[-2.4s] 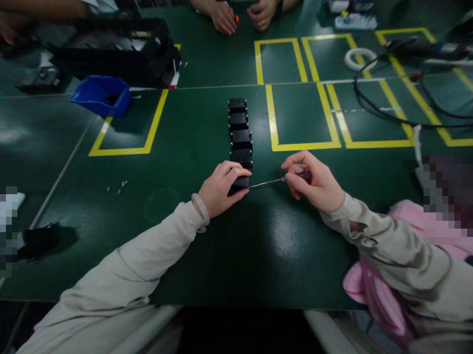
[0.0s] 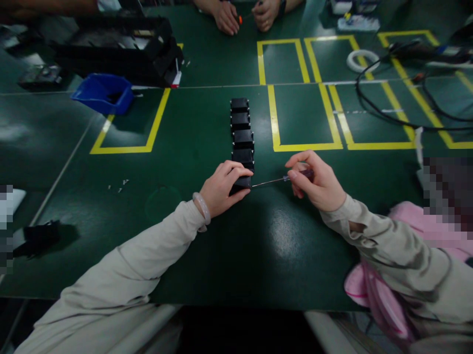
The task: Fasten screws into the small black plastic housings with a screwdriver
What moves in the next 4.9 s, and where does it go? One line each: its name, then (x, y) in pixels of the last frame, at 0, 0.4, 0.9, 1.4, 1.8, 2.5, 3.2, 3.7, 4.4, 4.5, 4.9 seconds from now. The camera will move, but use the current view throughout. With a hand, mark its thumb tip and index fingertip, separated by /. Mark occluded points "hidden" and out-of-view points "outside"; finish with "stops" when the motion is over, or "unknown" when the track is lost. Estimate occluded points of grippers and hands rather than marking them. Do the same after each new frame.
screwdriver with dark red handle: (284, 178) (283, 178) (284, 179) (284, 179) (286, 179) (277, 168) (278, 174) (277, 173) (277, 175) stops
right hand: (287, 172)/(290, 169) (287, 172)/(290, 168) (287, 172)/(290, 175) (286, 172)/(291, 177) (287, 168)/(290, 178) (273, 155)/(277, 157) (278, 164)/(277, 166) (280, 164)/(277, 159) (280, 167)/(275, 162) (279, 168)/(274, 165) (278, 170)/(274, 168)

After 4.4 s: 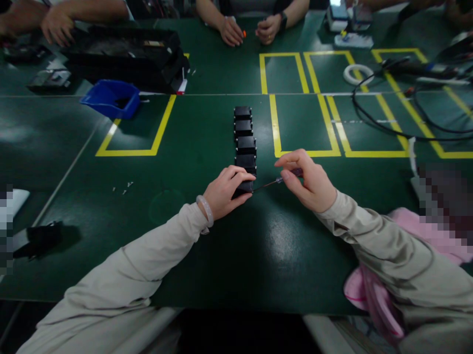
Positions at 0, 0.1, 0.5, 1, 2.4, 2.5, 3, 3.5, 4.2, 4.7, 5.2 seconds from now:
right hand: (283, 173)/(278, 168) (282, 173)/(277, 171) (281, 175)/(277, 173) (279, 175)/(279, 176) (280, 176)/(278, 179) (282, 174)/(277, 174) stops

